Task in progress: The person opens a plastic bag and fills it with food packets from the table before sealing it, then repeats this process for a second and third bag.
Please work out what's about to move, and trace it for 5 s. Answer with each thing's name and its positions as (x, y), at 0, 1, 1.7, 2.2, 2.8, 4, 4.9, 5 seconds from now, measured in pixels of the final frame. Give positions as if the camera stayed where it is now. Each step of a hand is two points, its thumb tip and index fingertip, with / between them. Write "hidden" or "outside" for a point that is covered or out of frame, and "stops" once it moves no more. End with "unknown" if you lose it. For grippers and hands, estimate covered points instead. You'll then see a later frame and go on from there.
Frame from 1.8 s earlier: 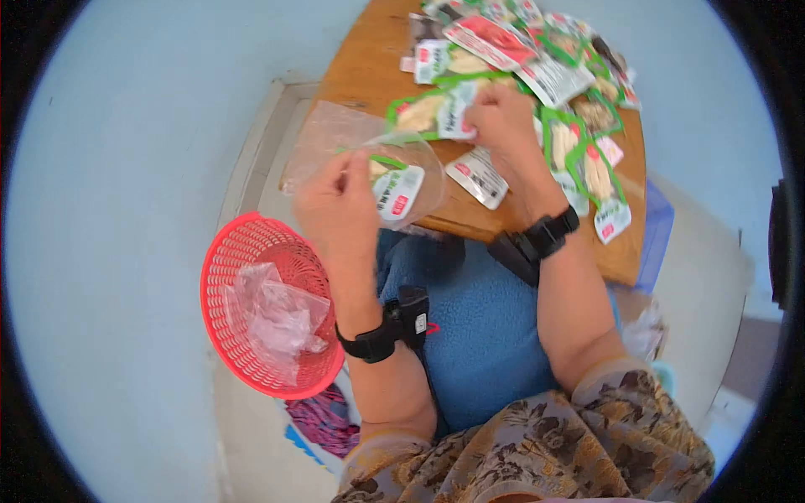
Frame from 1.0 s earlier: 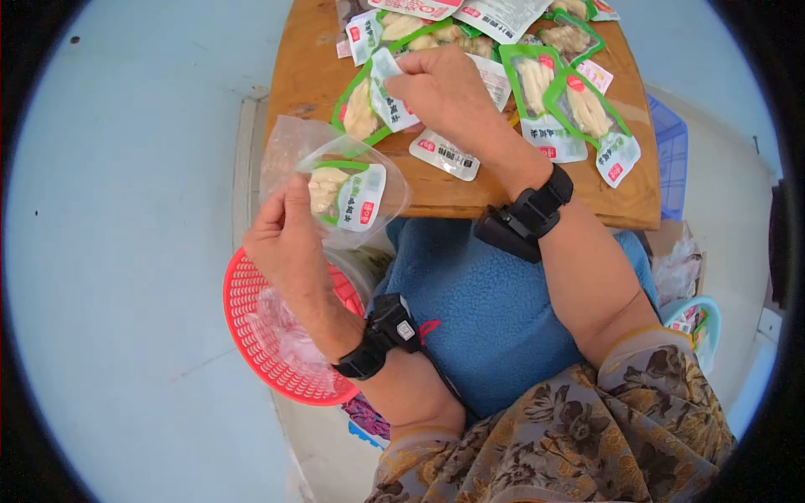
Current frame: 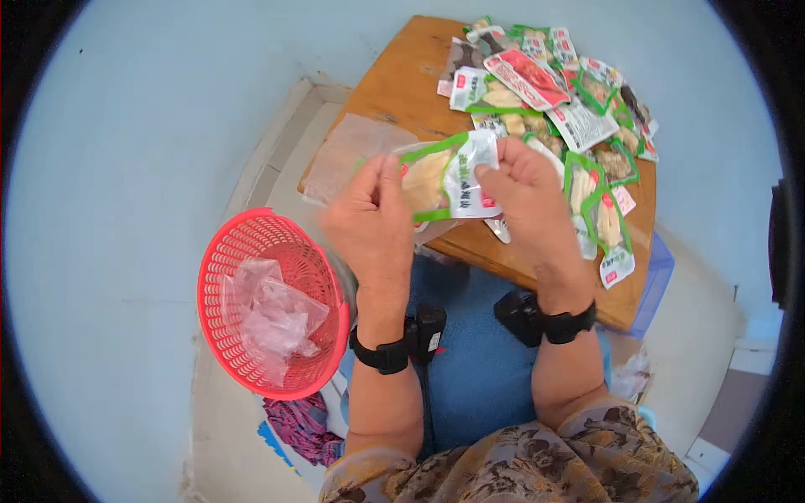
clear zip bag: (367, 166) (366, 172) (365, 176) (368, 176) (368, 175) (366, 177) (408, 170) (413, 168)
green and white food packet: (396, 205) (366, 200) (360, 204) (367, 199) (365, 198) (352, 197) (362, 180) (368, 179)
green and white food packet: (447, 177) (400, 158) (392, 162) (388, 152) (380, 150) (368, 157) (400, 145) (406, 144)
left hand: (388, 160)/(385, 159) (445, 180)/(439, 178) (456, 183)/(449, 189) (453, 183)/(450, 183) (441, 183)/(439, 190) (448, 180)/(444, 184) (455, 179)/(449, 169) (452, 176)/(448, 166)
right hand: (473, 170)/(462, 156) (446, 175)/(456, 168) (446, 169)/(436, 167) (447, 146)/(427, 143) (431, 225)/(436, 198) (428, 200)/(429, 192) (406, 225)/(408, 205) (407, 228)/(407, 207)

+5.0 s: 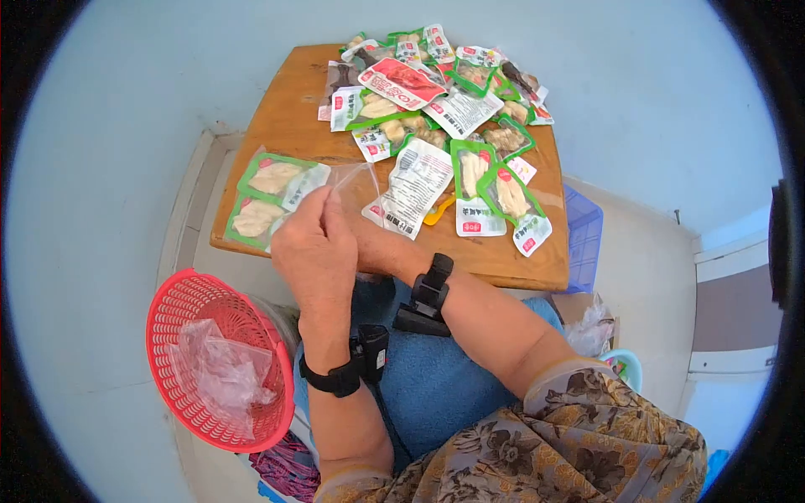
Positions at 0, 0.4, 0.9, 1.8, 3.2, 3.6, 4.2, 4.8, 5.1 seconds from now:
clear zip bag: (296, 199) (298, 201) (287, 212) (263, 220) (256, 222) (259, 222) (271, 224) stops
green and white food packet: (258, 220) (260, 225) (255, 232) (244, 240) hidden hidden hidden hidden hidden
green and white food packet: (284, 179) (288, 181) (276, 188) (258, 202) (248, 202) (255, 201) (264, 198) stops
green and white food packet: (516, 207) (516, 207) (513, 205) (428, 231) (259, 231) (241, 240) stops
green and white food packet: (475, 186) (475, 186) (475, 186) (475, 186) (475, 186) (475, 186) (472, 185) (459, 187) (447, 198)
left hand: (332, 196)/(327, 188) (333, 191)/(328, 188) (348, 205)/(322, 201) (339, 203)/(332, 206) (335, 204)/(329, 205) (324, 203)/(319, 202) (327, 204)/(323, 204) (333, 206)/(327, 208) (334, 205)/(328, 208)
right hand: (309, 255)/(306, 236) (361, 234)/(355, 223) (521, 224)/(545, 201) (455, 236)/(453, 213) (306, 228)/(300, 222) (314, 234)/(308, 222) (478, 215)/(509, 205) (482, 210)/(489, 198) (474, 193)/(492, 191)

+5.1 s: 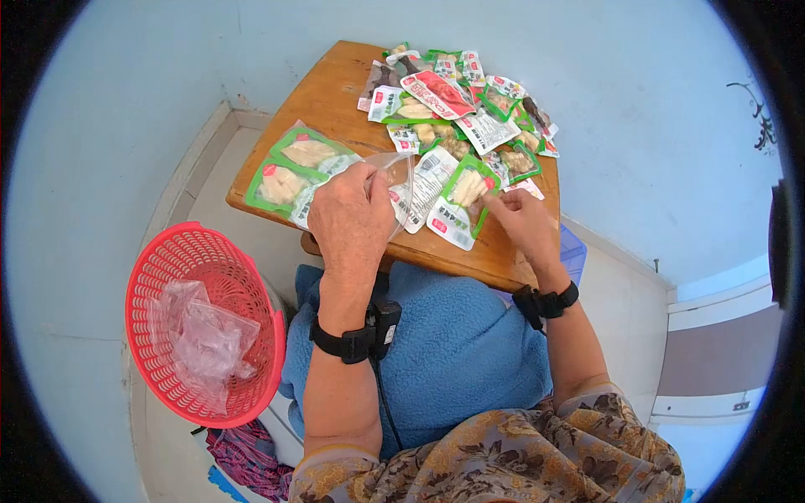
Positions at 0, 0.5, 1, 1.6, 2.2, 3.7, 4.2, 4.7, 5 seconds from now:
clear zip bag: (314, 179) (310, 177) (307, 177) (305, 177) (296, 180) (302, 177) (323, 171) (358, 176) (357, 182)
green and white food packet: (284, 191) (282, 190) (283, 192) (282, 193) (277, 194) (280, 194) (292, 186) (310, 179) (320, 192)
green and white food packet: (463, 201) (467, 192) (434, 224) (417, 225) (419, 222) (318, 159) (318, 148) (363, 143) (360, 151)
left hand: (380, 176)/(372, 178) (377, 176)/(372, 178) (379, 174)/(372, 180) (378, 185)/(365, 191) (367, 173)/(361, 171) (390, 179)/(387, 183) (400, 184)/(399, 176) (378, 175)/(366, 169) (417, 258)/(409, 234)
right hand: (490, 199)/(504, 201) (478, 189)/(484, 191) (450, 208)/(446, 204) (424, 209)/(418, 205) (459, 211)/(443, 207) (376, 174)/(357, 181) (380, 160)/(353, 155) (405, 158)/(401, 165) (451, 158)/(445, 142)

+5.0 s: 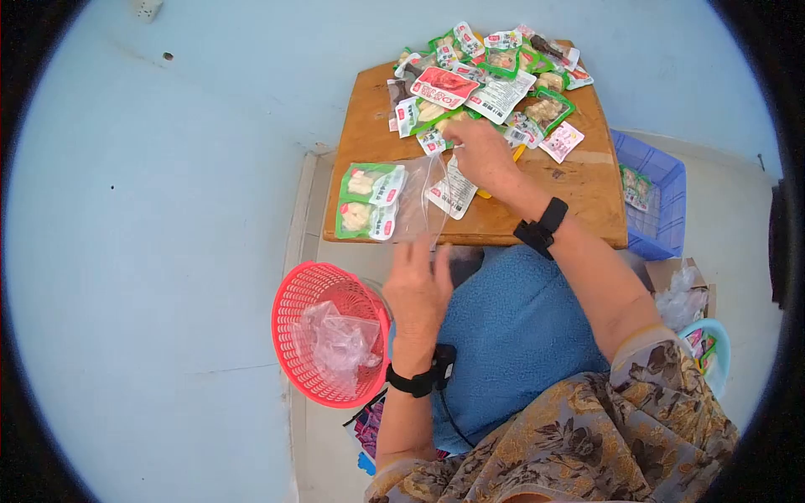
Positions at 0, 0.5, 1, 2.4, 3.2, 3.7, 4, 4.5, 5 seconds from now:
clear zip bag: (390, 201) (383, 206) (374, 223) (526, 431) (553, 375) (552, 370) (557, 385) (602, 384) (579, 388)
green and white food packet: (365, 220) (362, 224) (358, 239) hidden hidden hidden hidden hidden hidden
green and white food packet: (372, 184) (373, 188) (382, 204) hidden hidden hidden hidden hidden hidden
left hand: (442, 247)/(427, 231) (419, 261)/(416, 255) (369, 280)/(368, 277) (436, 461)/(429, 459) (442, 414)/(442, 411) (417, 395)/(433, 387) (514, 409)/(489, 383) (568, 403)/(563, 407) (555, 388)/(555, 396)
right hand: (459, 146)/(447, 137) (443, 166)/(434, 165) (423, 199)/(399, 191) (600, 406)/(596, 398) (637, 299)/(621, 300) (640, 303)/(624, 304) (625, 332)/(615, 333) (613, 384)/(611, 375) (600, 384)/(599, 374)

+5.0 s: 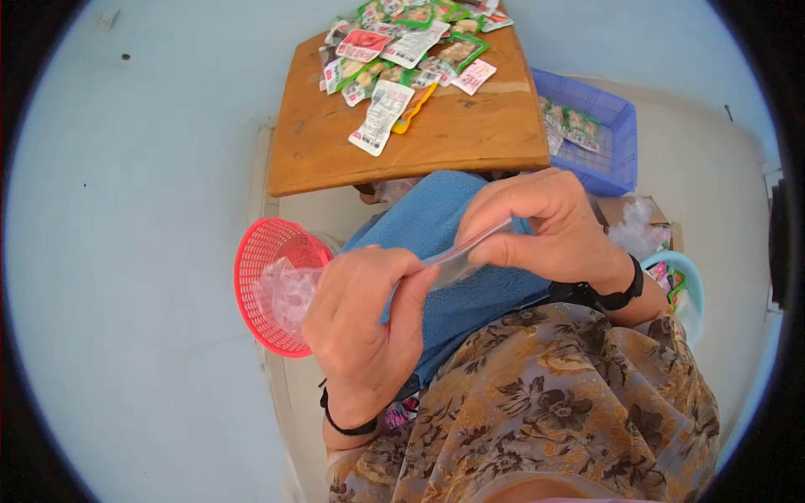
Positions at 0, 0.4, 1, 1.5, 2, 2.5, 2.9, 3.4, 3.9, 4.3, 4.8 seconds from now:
clear zip bag: (447, 264) (440, 259) (453, 273) (447, 286) (444, 280) (467, 284) (443, 269) (461, 272) (454, 265) (483, 188) (597, 90)
left hand: (423, 267)/(410, 266) (430, 267)/(414, 243) (446, 282)/(435, 281) (466, 309)/(435, 292) (450, 309)/(439, 301) (422, 322)/(411, 317) (397, 248)/(391, 264) (450, 250)/(451, 267) (431, 234)/(442, 242) (454, 219)/(452, 204) (486, 171)/(483, 173)
right hand: (475, 262)/(471, 251) (474, 233)/(463, 229) (480, 265)/(470, 259) (480, 287)/(487, 278) (493, 288)/(499, 275) (491, 305)/(461, 249) (505, 298)/(496, 279) (499, 267)/(480, 210) (489, 265)/(474, 244) (503, 197)/(492, 182) (614, 105)/(609, 101)

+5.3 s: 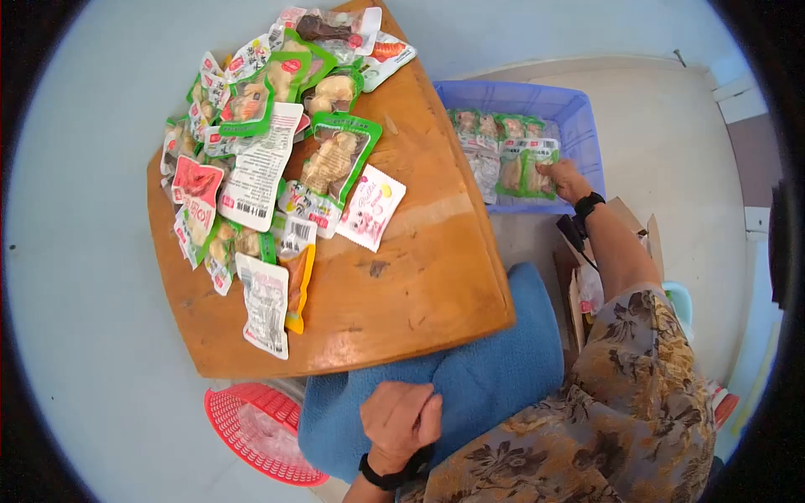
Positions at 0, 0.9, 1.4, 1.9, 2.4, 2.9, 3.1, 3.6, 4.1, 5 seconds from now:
clear zip bag: (528, 169) (528, 181) (528, 186) hidden hidden hidden hidden hidden hidden hidden
crumpled clear plastic bag: (269, 433) (269, 433) (269, 433) (269, 433) (269, 433) (273, 433) (273, 448) (280, 481) (343, 468) (381, 454)
left hand: (432, 390)/(429, 388) (432, 400)/(428, 396) (420, 396)/(418, 400) (411, 417)/(402, 417) (267, 454)/(253, 449) (279, 439)/(259, 438) (254, 463)/(244, 461) outside outside/(295, 500) (297, 471)/(302, 467)
right hand: (536, 163)/(534, 162) (533, 174)/(539, 177) (476, 227)/(475, 218) (497, 215)/(492, 206) (547, 251)/(536, 238) (541, 318)/(528, 301) (554, 325)/(542, 306) outside/(341, 488) (387, 474)/(389, 471) (392, 457)/(396, 455)

